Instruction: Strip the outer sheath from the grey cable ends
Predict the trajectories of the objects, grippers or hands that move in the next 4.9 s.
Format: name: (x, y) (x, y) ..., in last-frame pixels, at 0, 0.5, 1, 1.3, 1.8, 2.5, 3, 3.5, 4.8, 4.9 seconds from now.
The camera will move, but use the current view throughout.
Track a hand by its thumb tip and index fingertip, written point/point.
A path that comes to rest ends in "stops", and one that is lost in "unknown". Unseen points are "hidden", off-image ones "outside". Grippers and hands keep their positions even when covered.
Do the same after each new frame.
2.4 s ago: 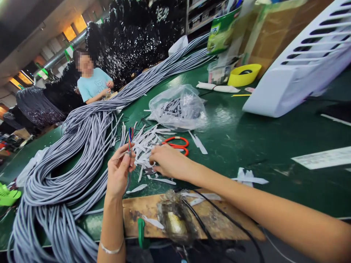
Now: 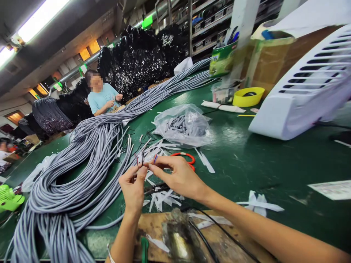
grey cable: (144, 165) (139, 174) (138, 168) (133, 164) (132, 169) (131, 170) (121, 169) hidden hidden hidden
grey cable: hidden hidden hidden hidden hidden hidden hidden hidden (134, 166) (141, 170)
red-handled scissors: (181, 159) (181, 159) (179, 164) (175, 160) (166, 141) (153, 171) (161, 159) (188, 163) stops
left hand: (147, 167)/(147, 165) (138, 161)/(138, 169) (149, 168)/(143, 166) (145, 166)/(135, 161) (138, 163)/(138, 165) (136, 169)/(138, 170) (129, 166)/(127, 169) outside (137, 167)/(140, 163) (144, 169)/(146, 167)
right hand: (149, 164)/(151, 174) (150, 165)/(152, 175) (169, 153)/(168, 158) (186, 164)/(178, 160) (169, 146)/(167, 144) (145, 174)/(152, 173) (153, 160)/(163, 162) (156, 169)/(154, 171) (151, 160)/(152, 160) (148, 160)/(150, 163)

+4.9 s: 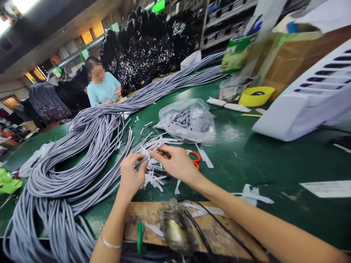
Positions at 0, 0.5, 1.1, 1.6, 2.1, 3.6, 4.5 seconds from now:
grey cable: (141, 161) (148, 163) (144, 163) (143, 163) (144, 164) (140, 168) (143, 167)
thin dark metal pick: (163, 153) (166, 156) (165, 165) (164, 167) (163, 170) (164, 167) (162, 170)
left hand: (145, 160)/(147, 159) (148, 166)/(153, 164) (145, 164)/(148, 154) (144, 164)/(149, 155) (146, 164)/(151, 158) (146, 164)/(148, 162) (143, 166)/(146, 161)
right hand: (150, 152)/(151, 154) (145, 154)/(152, 163) (151, 158)/(152, 168) (150, 161)/(150, 169) (151, 163)/(149, 167) (152, 161)/(150, 167) (149, 162)/(148, 167)

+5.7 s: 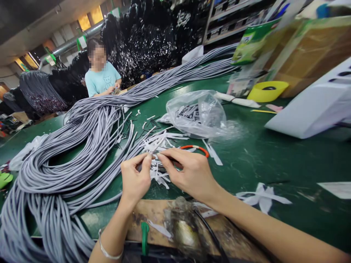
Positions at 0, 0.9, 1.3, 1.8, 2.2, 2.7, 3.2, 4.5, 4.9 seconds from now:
left hand: (150, 155)/(159, 158) (155, 152)/(153, 164) (154, 154)/(155, 167) (147, 154)/(153, 159) (148, 155)/(154, 158) (150, 155)/(155, 156) (153, 157)/(156, 153) (155, 160)/(158, 153) (147, 157)/(155, 164)
right hand: (160, 155)/(158, 161) (159, 156)/(156, 162) (159, 155)/(157, 163) (156, 156)/(154, 160) (159, 153)/(157, 157) (160, 153)/(157, 157) (160, 153)/(159, 159) (162, 153)/(160, 159) (153, 179)/(150, 186)

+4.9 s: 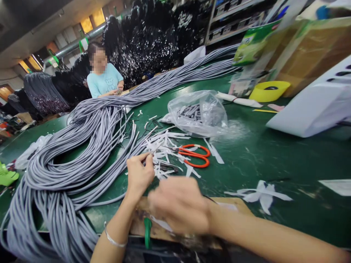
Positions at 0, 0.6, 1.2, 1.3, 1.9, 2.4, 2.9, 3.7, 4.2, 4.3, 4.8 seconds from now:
thin dark metal pick: (177, 160) (174, 163) (175, 166) (178, 158) (181, 172) (175, 158) (175, 159) (178, 163) (179, 160) (178, 161) hidden
left hand: (149, 157)/(158, 164) (152, 155)/(159, 164) (153, 160)/(154, 152) (153, 160)/(154, 151) (153, 158)/(155, 151) (147, 156)/(151, 153) (150, 157)/(155, 154) (150, 151)/(148, 152) (157, 159)/(156, 159) (157, 160)/(156, 159) (154, 159)/(155, 157)
right hand: (155, 178)/(153, 184) (159, 155)/(156, 160) (163, 157)/(159, 162) (163, 154)/(160, 160) (172, 169)/(164, 173) (166, 153)/(164, 156) (166, 153)/(164, 157) (164, 157)/(160, 162) (164, 154)/(161, 160) (164, 154)/(161, 160) (168, 173)/(162, 177)

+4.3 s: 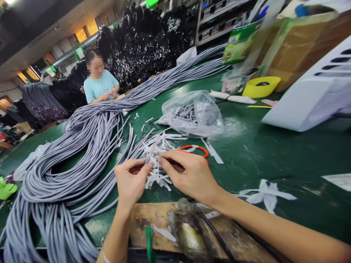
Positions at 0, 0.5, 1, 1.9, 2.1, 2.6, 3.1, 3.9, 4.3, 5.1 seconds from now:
thin dark metal pick: (175, 164) hidden hidden hidden hidden (175, 161) (177, 159) (175, 162) (185, 210) (168, 158)
left hand: (153, 163)/(152, 162) (151, 162)/(152, 160) (150, 161)/(152, 156) (150, 163)/(154, 160) (151, 161)/(151, 158) (155, 163)/(154, 160) (160, 162)/(156, 158) (140, 150)/(138, 158) (146, 156)/(150, 164) (151, 159)/(152, 158)
right hand: (160, 157)/(158, 163) (163, 177)/(158, 182) (164, 155)/(160, 158) (169, 162)/(172, 169) (187, 143)/(192, 147) (157, 160)/(156, 164) (161, 159)/(157, 159) (159, 160)/(157, 162) (163, 180)/(157, 183) (154, 157)/(156, 162)

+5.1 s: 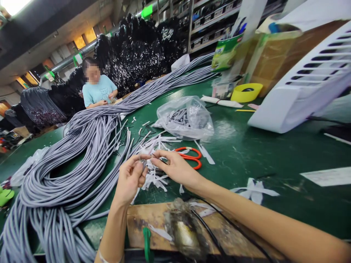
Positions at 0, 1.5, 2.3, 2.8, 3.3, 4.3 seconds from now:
grey cable: (144, 162) (133, 168) (144, 164) (153, 167) (152, 169) (154, 170)
thin dark metal pick: (163, 160) (164, 171) (166, 165) (173, 167) (173, 166) (175, 171)
left hand: (147, 161)/(148, 160) (130, 153)/(131, 161) (147, 163)/(148, 158) (157, 170)/(148, 168) (150, 165)/(154, 177) (152, 169)/(154, 177)
right hand: (150, 159)/(153, 163) (147, 172)/(147, 178) (147, 168)/(146, 172) (155, 169)/(150, 174) (157, 171)/(155, 174) (159, 173)/(156, 175)

